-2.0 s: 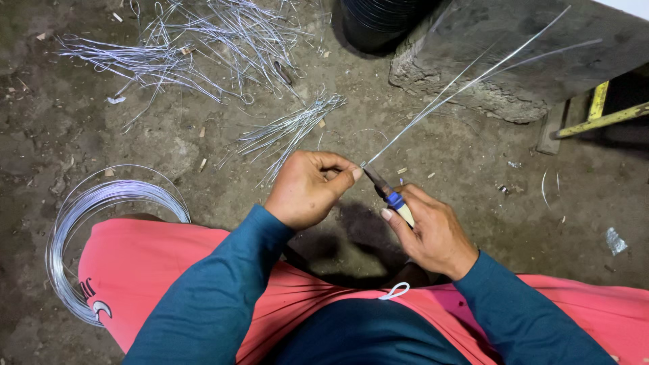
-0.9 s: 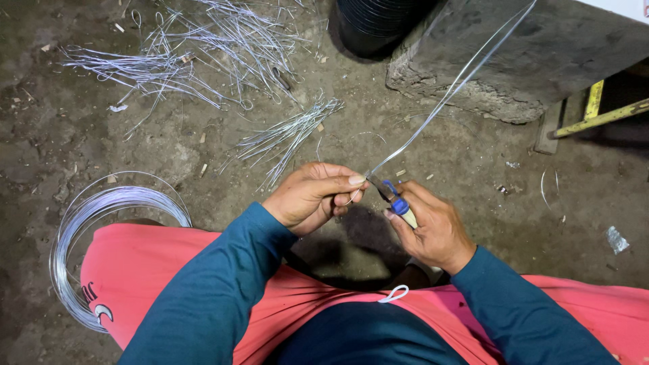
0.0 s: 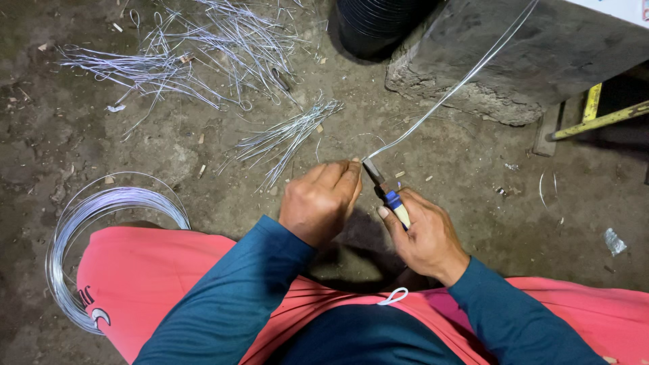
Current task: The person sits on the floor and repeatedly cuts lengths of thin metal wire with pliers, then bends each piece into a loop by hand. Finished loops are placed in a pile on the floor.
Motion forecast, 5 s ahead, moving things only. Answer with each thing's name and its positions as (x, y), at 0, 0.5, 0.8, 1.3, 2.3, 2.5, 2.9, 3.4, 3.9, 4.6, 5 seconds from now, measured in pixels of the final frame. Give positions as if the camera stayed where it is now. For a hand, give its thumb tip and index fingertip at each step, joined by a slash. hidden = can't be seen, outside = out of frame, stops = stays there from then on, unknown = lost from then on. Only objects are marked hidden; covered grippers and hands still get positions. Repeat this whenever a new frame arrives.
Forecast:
blue and cream handled pliers: (389, 195) (388, 195) (388, 195) (388, 196) (390, 197) (399, 196) (453, 157) (427, 162) (407, 178) (383, 233) (366, 259)
thin looped silver wire: (430, 112) (420, 107) (418, 106) (408, 122) (417, 105) (415, 98) (410, 173) (436, 131) (363, 155) (321, 151) (296, 159)
left hand: (357, 177)/(357, 160) (358, 177)/(357, 163) (358, 175)/(357, 169) (354, 174)/(353, 171) (354, 167)/(360, 163) (354, 167)/(361, 163) (377, 200)/(388, 197) (379, 201)/(387, 207) (363, 181)/(370, 184) (313, 140)/(319, 137) (265, 108)/(273, 105)
right hand: (383, 213)/(386, 199) (383, 212)/(386, 200) (383, 211)/(387, 205) (381, 213)/(389, 208) (384, 213)/(383, 197) (389, 208)/(391, 209) (410, 174)/(429, 185) (394, 182)/(402, 177) (378, 205)/(400, 210) (372, 253)/(376, 248) (365, 270)/(363, 261)

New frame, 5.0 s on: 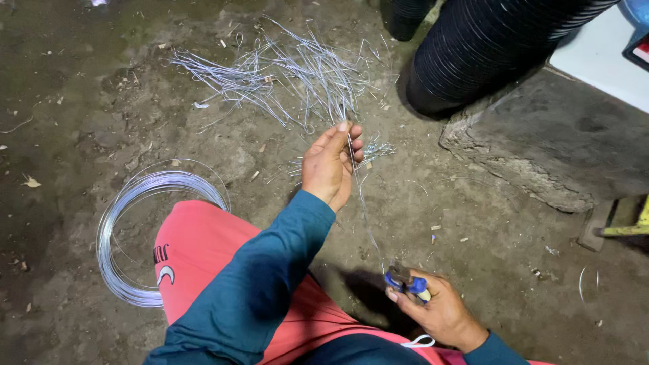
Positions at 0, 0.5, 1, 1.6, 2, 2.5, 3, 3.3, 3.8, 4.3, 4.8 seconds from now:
blue and cream handled pliers: (406, 283) (401, 267) (448, 219) (444, 220) (450, 246) (441, 253) (420, 262) (433, 285) (435, 300) stops
thin looped silver wire: (356, 177) (353, 142) (411, 181) (415, 188) (414, 212) (351, 168) hidden hidden hidden hidden hidden
left hand: (344, 127)/(350, 127) (358, 133)/(361, 132) (411, 185)/(410, 178) (411, 195)/(412, 189) (418, 215)/(414, 217) (356, 158)/(365, 154) (327, 149)/(335, 134) (355, 172)/(365, 157) (353, 170)/(358, 166) (358, 180)/(359, 163) (362, 178)/(360, 168)
right hand: (394, 297)/(392, 289) (390, 279)/(390, 273) (435, 233)/(440, 224) (432, 234)/(441, 235) (442, 265)/(433, 273) (437, 270)/(446, 270) (422, 281)/(429, 280) (438, 311)/(437, 307) (477, 226)/(481, 220) (472, 196)/(471, 173) (457, 190)/(458, 184)

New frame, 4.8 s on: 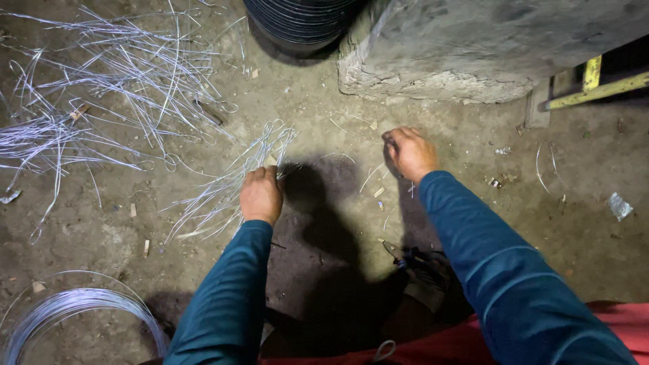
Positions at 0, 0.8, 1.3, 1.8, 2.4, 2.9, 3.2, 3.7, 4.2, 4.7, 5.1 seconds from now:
thin looped silver wire: hidden hidden (286, 165) (278, 185) (338, 284) (370, 295) (365, 286) (369, 269) (371, 262) (394, 267) (429, 233)
left hand: (281, 181)/(274, 170) (294, 191)/(295, 183) (289, 165)/(292, 158) (274, 168)/(270, 163) (331, 271)/(322, 257) (369, 317)/(358, 297) (374, 297)/(366, 272) (376, 277)/(379, 255) (369, 267)/(381, 248) (387, 284)/(401, 280) (389, 289)/(405, 288)
right hand: (391, 147)/(390, 139) (355, 159)/(349, 151) (352, 158)/(349, 152) (355, 172)/(353, 162) (353, 285)/(347, 269) (379, 292)/(373, 278) (377, 286)/(372, 273) (377, 268)/(369, 261) (392, 255)/(380, 247) (420, 227)/(409, 226) (509, 158)/(500, 152)

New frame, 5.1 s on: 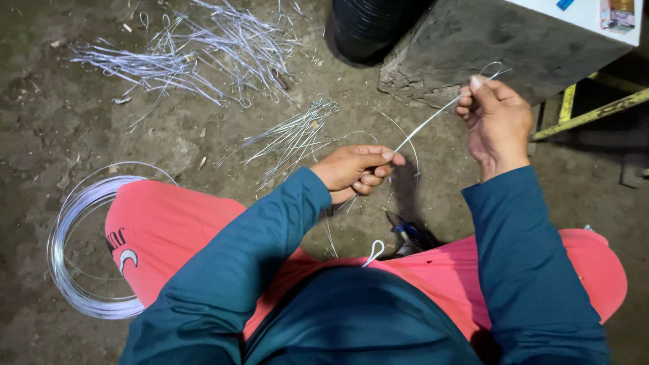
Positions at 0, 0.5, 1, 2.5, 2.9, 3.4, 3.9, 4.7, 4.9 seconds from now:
thin looped silver wire: (421, 127) (415, 133) (415, 134) (395, 143) (397, 139) (395, 135) (393, 140) (386, 146) (394, 152)
left hand: (388, 157)/(399, 164) (388, 159)/(401, 164) (389, 160)/(403, 167) (397, 148)/(395, 136) (395, 145)/(396, 134) (391, 136)/(394, 127) (387, 148)/(390, 143) (382, 144)/(382, 139) (385, 162)/(387, 156)
right hand: (477, 81)/(473, 80) (470, 83)/(495, 66) (466, 86)/(491, 70) (405, 136)/(401, 140) (402, 140)/(399, 147) (433, 129)/(418, 130) (435, 143)/(419, 136) (392, 159)/(400, 150) (407, 153)/(412, 145)

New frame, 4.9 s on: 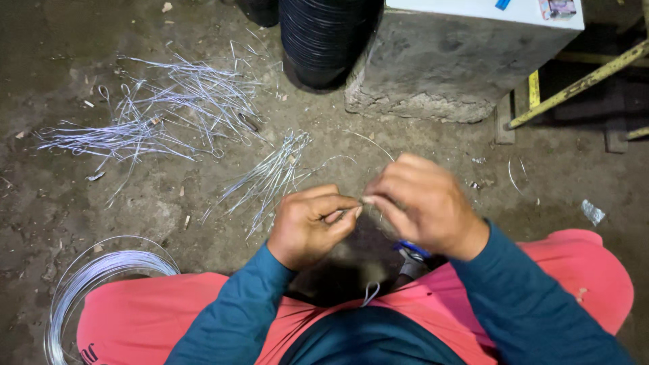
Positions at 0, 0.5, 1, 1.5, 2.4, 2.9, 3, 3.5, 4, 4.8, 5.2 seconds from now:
thin looped silver wire: (360, 203) (354, 192) (360, 213) (350, 186) (348, 186) (351, 191) (354, 199) (344, 190) (350, 198) (355, 203) (349, 193)
left hand: (354, 212)/(355, 206) (346, 195)/(349, 188) (354, 219)/(358, 214) (344, 192)/(342, 185) (339, 190)/(338, 185) (344, 200)/(346, 192) (345, 206)/(347, 198) (335, 198)/(340, 190) (342, 205)/(345, 199) (348, 208)/(347, 204) (344, 197)/(343, 202)
right hand: (372, 204)/(375, 196) (362, 206)/(360, 202) (375, 202)/(375, 201) (361, 198)/(356, 196) (360, 194)/(355, 194) (362, 195)/(369, 194) (367, 195)/(373, 192) (374, 183)/(370, 168) (363, 201)/(363, 191) (363, 210)/(361, 208) (358, 205)/(360, 190)

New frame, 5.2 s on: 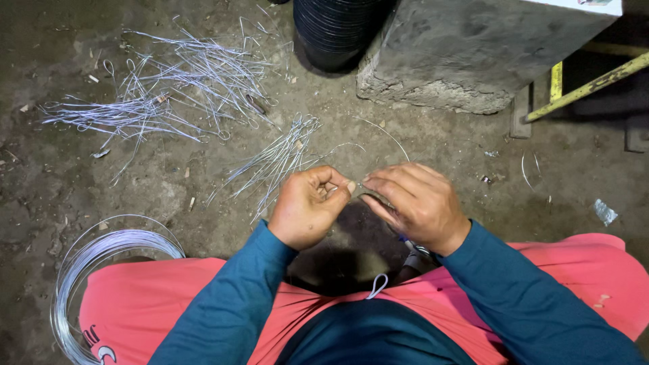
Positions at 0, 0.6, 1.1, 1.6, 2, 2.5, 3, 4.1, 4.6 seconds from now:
blue and cream handled pliers: (411, 243) (411, 243) (411, 243) (411, 243) (411, 243) (411, 243) (411, 243) (411, 243) (395, 231)
thin looped silver wire: (356, 186) (364, 201) (356, 189) (360, 195) (369, 209) (368, 207) (366, 203) (349, 180) (395, 118)
left hand: (351, 189)/(349, 194) (361, 207)/(360, 206) (348, 195)/(347, 193) (353, 201)/(353, 195) (361, 215)/(363, 207) (360, 215)/(361, 207) (359, 208)/(354, 204) (351, 186)/(350, 180) (343, 173)/(346, 177)
right hand: (365, 199)/(368, 183) (378, 199)/(379, 204) (385, 189)/(378, 176) (367, 200)/(372, 194) (377, 215)/(377, 219) (380, 211)/(379, 215) (378, 206)/(381, 205) (386, 202)/(398, 191) (409, 240)/(410, 238)

